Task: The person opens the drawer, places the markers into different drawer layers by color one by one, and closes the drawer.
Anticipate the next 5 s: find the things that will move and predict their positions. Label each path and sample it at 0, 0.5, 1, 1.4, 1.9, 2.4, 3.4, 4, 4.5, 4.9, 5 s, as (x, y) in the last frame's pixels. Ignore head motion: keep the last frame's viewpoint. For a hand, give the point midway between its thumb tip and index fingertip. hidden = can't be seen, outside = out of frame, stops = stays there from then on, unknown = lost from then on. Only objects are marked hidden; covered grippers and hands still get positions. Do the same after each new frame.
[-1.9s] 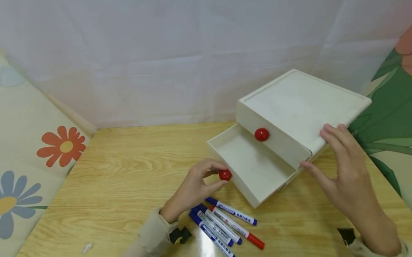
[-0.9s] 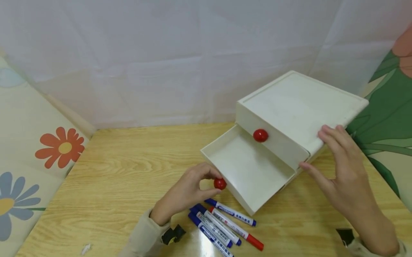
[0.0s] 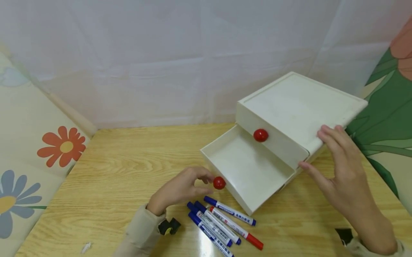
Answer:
blue-capped whiteboard marker: (230, 211) (230, 211) (230, 211) (230, 211) (230, 211) (230, 210) (227, 215) (229, 200) (231, 178) (233, 173) (233, 175)
left hand: (218, 190) (218, 195) (218, 200) (219, 204) (220, 205) (220, 204) (215, 204) (213, 189) (216, 168) (222, 163) (225, 163)

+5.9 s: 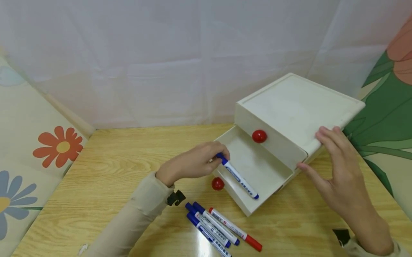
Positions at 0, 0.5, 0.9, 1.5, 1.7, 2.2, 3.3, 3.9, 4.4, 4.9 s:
blue-capped whiteboard marker: (237, 176) (238, 177) (238, 175) (229, 183) stops
left hand: (229, 162) (228, 162) (231, 161) (227, 157) (224, 157) (217, 160) (208, 182) (208, 194) (208, 199) (208, 205)

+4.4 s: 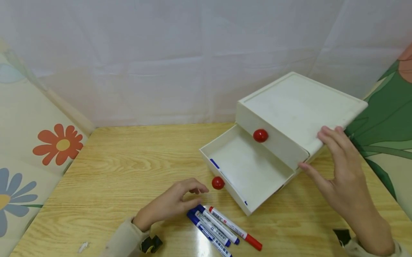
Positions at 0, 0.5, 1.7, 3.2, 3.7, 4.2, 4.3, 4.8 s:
blue-capped whiteboard marker: (217, 223) (217, 223) (217, 222) (217, 219) (218, 216) (218, 207) (220, 205) (224, 192)
left hand: (208, 198) (208, 205) (208, 211) (206, 207) (205, 203) (204, 193) (205, 191) (211, 178)

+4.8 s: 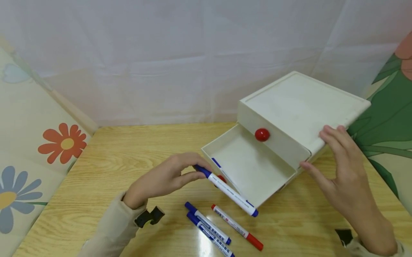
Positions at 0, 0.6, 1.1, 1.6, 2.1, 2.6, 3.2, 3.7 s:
blue-capped whiteboard marker: (226, 190) (235, 172) (238, 172) (239, 176) (239, 175) (240, 176) (239, 179) (234, 179)
left hand: (212, 176) (221, 160) (228, 158) (234, 162) (233, 162) (233, 163) (233, 161) (233, 159)

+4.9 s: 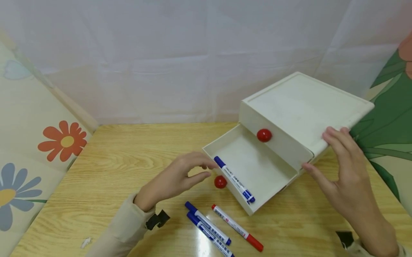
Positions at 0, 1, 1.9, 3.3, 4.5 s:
left hand: (217, 173) (208, 189) (205, 203) (203, 214) (203, 213)

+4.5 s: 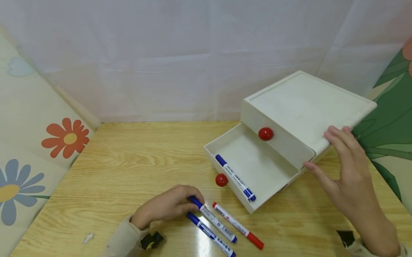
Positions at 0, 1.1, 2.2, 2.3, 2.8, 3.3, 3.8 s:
blue-capped whiteboard marker: (214, 219) (216, 213) (225, 189) (227, 186) (235, 172) (242, 166) (243, 169)
left hand: (204, 210) (204, 202) (209, 178) (211, 175) (221, 162) (232, 155) (238, 158)

